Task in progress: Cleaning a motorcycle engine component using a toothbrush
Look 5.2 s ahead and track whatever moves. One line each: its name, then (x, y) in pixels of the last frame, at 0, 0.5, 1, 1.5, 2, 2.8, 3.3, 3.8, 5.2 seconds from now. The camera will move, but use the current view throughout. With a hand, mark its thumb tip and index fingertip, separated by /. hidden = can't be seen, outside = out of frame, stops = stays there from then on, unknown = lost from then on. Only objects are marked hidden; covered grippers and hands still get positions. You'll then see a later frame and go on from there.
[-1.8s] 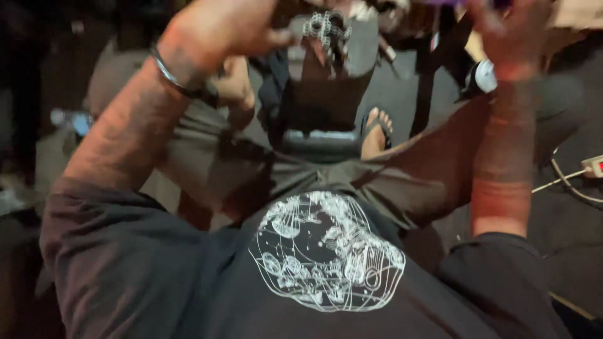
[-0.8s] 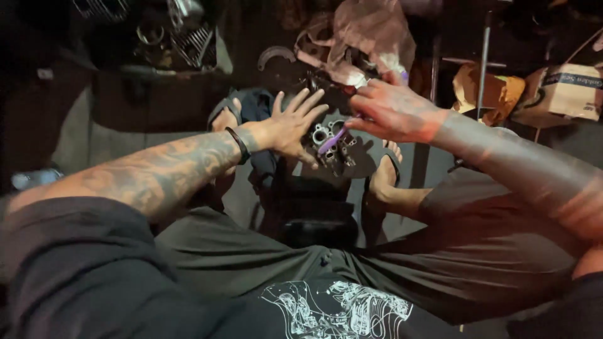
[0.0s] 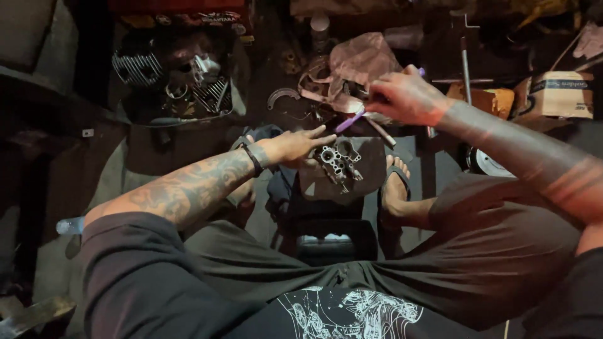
purple toothbrush: (363, 111) (360, 132) (347, 138) (351, 124) (345, 111) (377, 164) (367, 135) (374, 140) (346, 156)
metal engine component with round ports: (338, 163) (348, 154) (342, 158) (343, 149) (335, 140) (339, 144) (349, 145) (358, 132) (319, 110)
left hand: (314, 165)/(333, 137) (311, 158)/(336, 137) (312, 154)/(332, 136) (319, 166)/(324, 119) (349, 155)/(322, 116) (346, 151)/(322, 117) (352, 153)/(327, 119) (347, 156)/(322, 125) (339, 159)/(315, 120)
right hand: (369, 116)/(377, 99) (370, 131)/(368, 123) (354, 136)/(356, 127) (359, 120)/(364, 110) (346, 100)/(351, 93) (383, 167)/(383, 165) (375, 137)/(372, 135) (383, 147)/(381, 141) (362, 190)/(349, 161)

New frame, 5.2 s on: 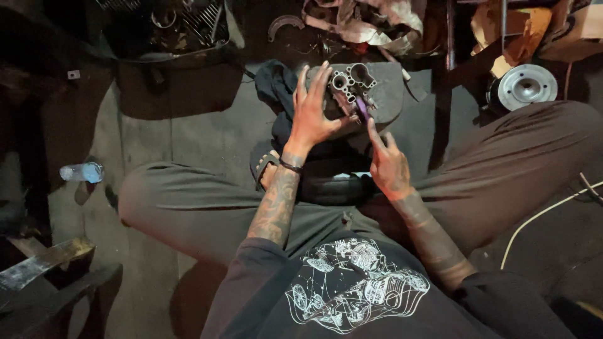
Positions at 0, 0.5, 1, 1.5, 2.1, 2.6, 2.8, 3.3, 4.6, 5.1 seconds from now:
purple toothbrush: (366, 115) (369, 116) (367, 125) (362, 136) (380, 141) (372, 141) (373, 137) (372, 135) (370, 140) (375, 133)
metal engine component with round ports: (351, 88) (352, 90) (354, 95) (352, 96) (352, 99) stops
left hand: (356, 119)/(331, 68) (354, 126)/(334, 69) (348, 127)/(337, 76) (339, 122)/(337, 81) (351, 118)/(331, 102) (356, 126)/(333, 97) (351, 122)/(333, 96) (352, 121)/(331, 108) (355, 125)/(341, 84) (354, 122)/(338, 81)
right hand: (380, 156)/(369, 122) (377, 149)/(372, 123) (370, 156)/(369, 128) (361, 165)/(363, 140) (378, 159)/(386, 134) (367, 157)/(375, 132) (370, 157)/(374, 135) (372, 152)/(376, 129) (369, 169)/(373, 144) (372, 163)/(376, 138)

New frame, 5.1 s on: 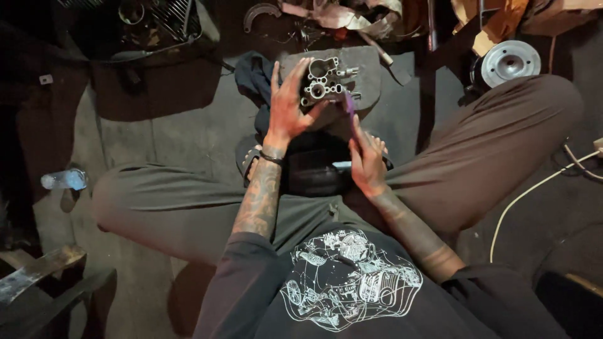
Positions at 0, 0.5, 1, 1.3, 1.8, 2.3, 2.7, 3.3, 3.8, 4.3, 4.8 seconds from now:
purple toothbrush: (352, 113) (348, 108) (356, 110) (349, 114) (336, 138) (332, 138) (332, 136) (324, 149) (334, 132) (326, 145) (325, 155)
left hand: (329, 103)/(309, 61) (327, 102)/(324, 67) (341, 106)/(322, 68) (334, 102)/(315, 61) (328, 100)/(318, 68) (323, 96)/(312, 65) stops
right hand: (352, 144)/(354, 118) (349, 139)/(350, 110) (354, 132)/(358, 109) (346, 128)/(351, 103) (328, 147)/(340, 119) (324, 159)/(335, 129) (326, 150)/(337, 121) (319, 167)/(328, 138) (333, 144)/(341, 117) (325, 158)/(333, 132) (327, 172)/(329, 142)

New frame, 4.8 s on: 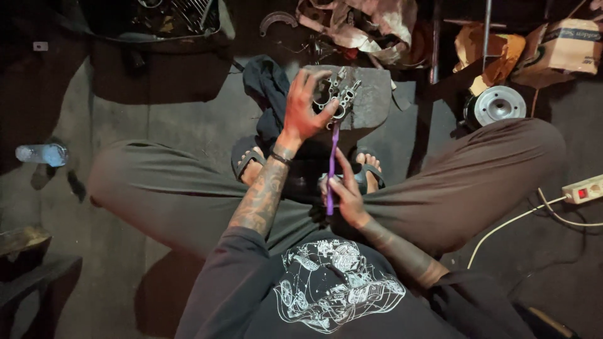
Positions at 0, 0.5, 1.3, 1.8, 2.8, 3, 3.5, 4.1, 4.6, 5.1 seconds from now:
purple toothbrush: (333, 162) (349, 173) (376, 124) (363, 126) (364, 123) (366, 119) (354, 126) (363, 125) (371, 115) (395, 93)
left hand: (341, 104)/(333, 72) (327, 91)/(334, 77) (326, 87)/(337, 74) (323, 88)/(334, 75) (323, 90)/(330, 77) (323, 90)/(331, 77) (321, 91)/(329, 77) (325, 86)/(336, 75) (329, 89)/(338, 76) (329, 88)/(339, 77)
right hand: (333, 179)/(338, 150) (361, 185)/(354, 166) (381, 127)/(393, 125) (362, 127)/(377, 118) (363, 120)/(378, 115) (365, 116)/(381, 112) (354, 126)/(368, 121) (362, 126)/(375, 121) (374, 116)/(387, 107) (390, 96)/(411, 87)

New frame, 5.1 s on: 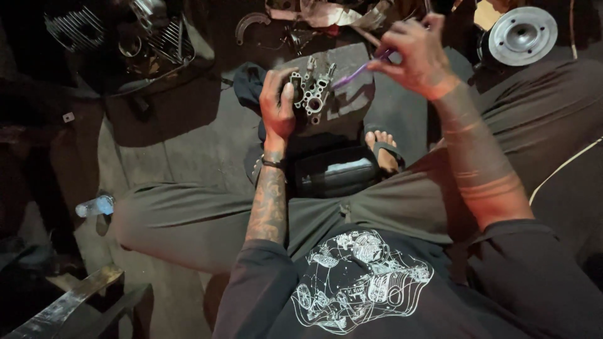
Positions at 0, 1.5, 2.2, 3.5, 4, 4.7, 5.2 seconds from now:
purple toothbrush: (367, 67) (360, 59) (354, 67) (343, 59) (336, 61) (339, 54) (380, 6)
left hand: (292, 87)/(299, 71) (293, 88)/(298, 72) (292, 89)/(298, 74) (282, 86)/(287, 63) (277, 88)/(263, 59) (280, 87)/(277, 62) (279, 75)/(285, 59)
right hand: (362, 71)/(383, 55) (364, 58)/(378, 55) (362, 71)/(371, 69) (346, 60)/(348, 52) (336, 57)/(338, 53) (338, 50)/(347, 47) (387, 9)/(388, 3)

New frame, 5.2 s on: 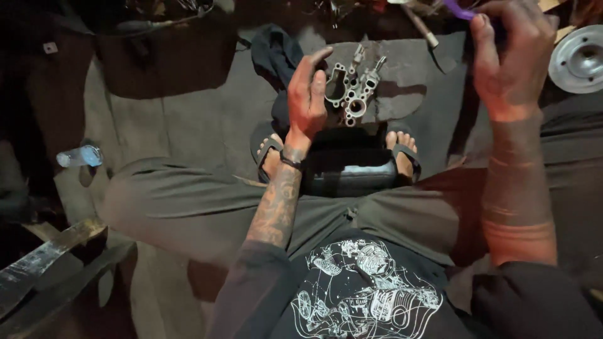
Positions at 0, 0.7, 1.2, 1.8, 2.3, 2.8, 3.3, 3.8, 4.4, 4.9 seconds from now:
purple toothbrush: (467, 14) outside (416, 20) (399, 66) (394, 60) (428, 57) (400, 88) (393, 96) (419, 67) (381, 94)
metal engine component with round ports: (352, 89) (352, 81) (349, 74) (370, 96) (376, 106) (377, 111) stops
left hand: (323, 74)/(332, 53) (328, 79)/(332, 55) (326, 71)/(331, 55) (336, 75)/(346, 53) (338, 85)/(355, 63) (342, 90)/(356, 70) (339, 94)/(354, 74) (339, 90)/(354, 69) (341, 90)/(354, 68) (336, 90)/(353, 71)
right hand: (475, 22)/(479, 14) outside (407, 10)/(445, 16) (389, 50)/(427, 33) (393, 52)/(427, 37) (421, 49)/(462, 35) (395, 87)/(433, 63) (385, 93)/(417, 67) (406, 63)/(454, 43) (377, 87)/(408, 70)

